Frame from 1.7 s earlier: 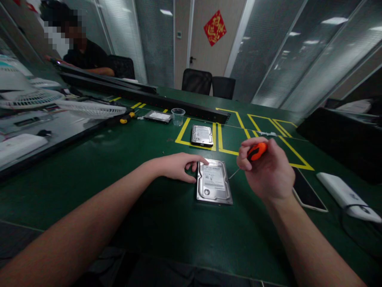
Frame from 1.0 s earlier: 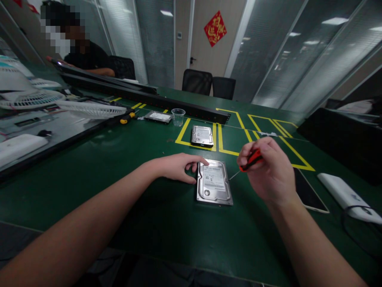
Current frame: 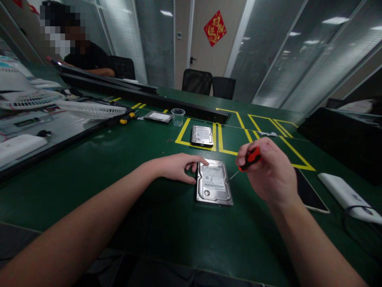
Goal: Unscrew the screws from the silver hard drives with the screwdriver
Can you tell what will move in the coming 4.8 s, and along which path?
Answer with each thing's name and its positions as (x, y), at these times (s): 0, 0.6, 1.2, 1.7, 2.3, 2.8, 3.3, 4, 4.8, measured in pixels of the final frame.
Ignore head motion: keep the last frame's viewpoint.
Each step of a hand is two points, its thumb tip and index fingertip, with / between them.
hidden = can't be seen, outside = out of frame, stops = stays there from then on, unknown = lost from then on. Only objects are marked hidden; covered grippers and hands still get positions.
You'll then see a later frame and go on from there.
right hand: (260, 144)/(255, 152) (256, 147)/(260, 152) (259, 145)/(260, 147) (259, 145)/(261, 148) (271, 142)/(256, 146) (271, 141)/(257, 145) (269, 141)/(256, 146) (268, 142)/(253, 149) (272, 140)/(258, 146)

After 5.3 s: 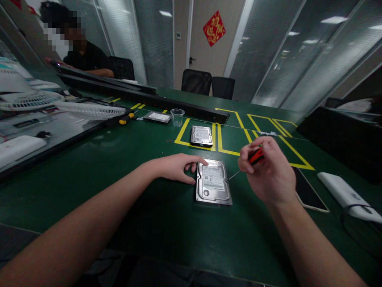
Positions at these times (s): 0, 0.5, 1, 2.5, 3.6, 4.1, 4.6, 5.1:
orange and black screwdriver: (254, 158) (253, 158) (253, 158) hidden (222, 190) (224, 183) (229, 179) (228, 179)
silver hard drive: (213, 182) (213, 182) (213, 182) (213, 182) (212, 177) (213, 171) stops
left hand: (195, 184)/(207, 165) (194, 184)/(207, 165) (194, 184)/(207, 165) (177, 149)/(180, 146) (162, 152)/(162, 153) (195, 172)/(198, 171) (198, 186)/(202, 186) (197, 188)/(201, 188)

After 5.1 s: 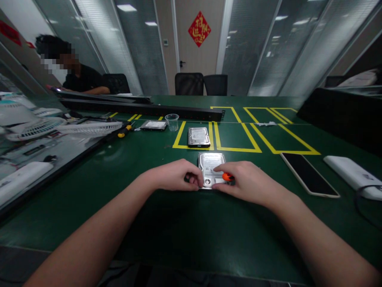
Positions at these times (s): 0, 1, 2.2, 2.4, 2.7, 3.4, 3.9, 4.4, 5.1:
orange and black screwdriver: (228, 177) (228, 178) (228, 177) (228, 176) (228, 177) (228, 178) (228, 178) (227, 178) (252, 162)
left hand: (197, 190)/(202, 190) (197, 192)/(202, 189) (188, 186)/(187, 186) (194, 186)/(195, 187) (196, 187)/(200, 189) (196, 190)/(200, 189) (197, 190)/(200, 189) (197, 192)/(200, 189) (196, 194)/(209, 178)
right hand: (216, 185)/(215, 174) (216, 185)/(214, 175) (215, 184)/(215, 174) (216, 184)/(215, 173) (216, 184)/(215, 174) (217, 184)/(215, 174) (216, 184)/(214, 174) (216, 185)/(214, 175) (235, 162)/(231, 162)

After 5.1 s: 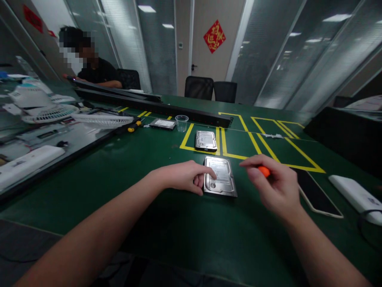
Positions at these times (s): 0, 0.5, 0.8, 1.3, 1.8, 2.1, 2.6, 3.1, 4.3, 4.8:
orange and black screwdriver: (263, 171) (250, 157) (229, 167) (227, 167) (223, 165) (218, 167) (217, 169) (219, 169) (224, 165) (222, 165)
left hand: (201, 196)/(215, 182) (204, 199)/(218, 180) (205, 199)/(212, 185) (205, 199)/(211, 186) (204, 199)/(207, 188) (205, 199)/(208, 187) (205, 199)/(212, 185) stops
right hand: (247, 169)/(241, 169) (264, 138)/(251, 160) (237, 150)/(228, 168) (234, 152)/(225, 169) (235, 148)/(218, 160) (226, 152)/(219, 161) (224, 154)/(224, 159) (222, 154)/(224, 159) (237, 149)/(219, 158) (235, 149)/(218, 159)

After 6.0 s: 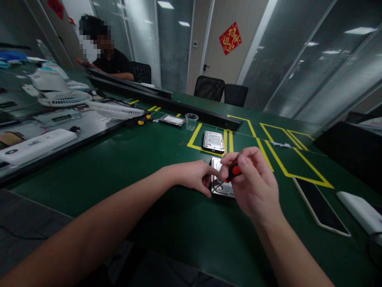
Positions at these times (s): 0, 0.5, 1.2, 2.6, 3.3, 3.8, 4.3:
right hand: (241, 157)/(242, 162) (237, 160)/(240, 162) (253, 154)/(234, 158) (244, 157)/(241, 162) (255, 154)/(234, 163) stops

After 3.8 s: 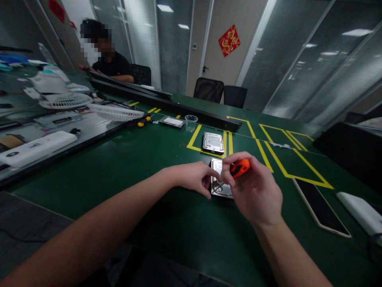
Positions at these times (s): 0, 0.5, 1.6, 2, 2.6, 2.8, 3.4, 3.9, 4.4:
orange and black screwdriver: (238, 169) (238, 169) (234, 170) (235, 169) (283, 162) (287, 166) (256, 193) (254, 196) (256, 193)
left hand: (209, 200)/(220, 185) (210, 200)/(220, 186) (210, 200)/(217, 188) (207, 199)/(218, 184) (175, 155)/(175, 155) (177, 157)/(176, 157) (238, 183)/(233, 184) (238, 178)/(235, 178) (231, 173)/(229, 175)
right hand: (252, 155)/(233, 164) (253, 155)/(234, 162) (243, 159)/(237, 164) (244, 158)/(234, 165) (294, 150)/(279, 156) (274, 163)/(270, 167) (241, 187)/(236, 181) (242, 186)/(234, 177) (243, 187)/(239, 185)

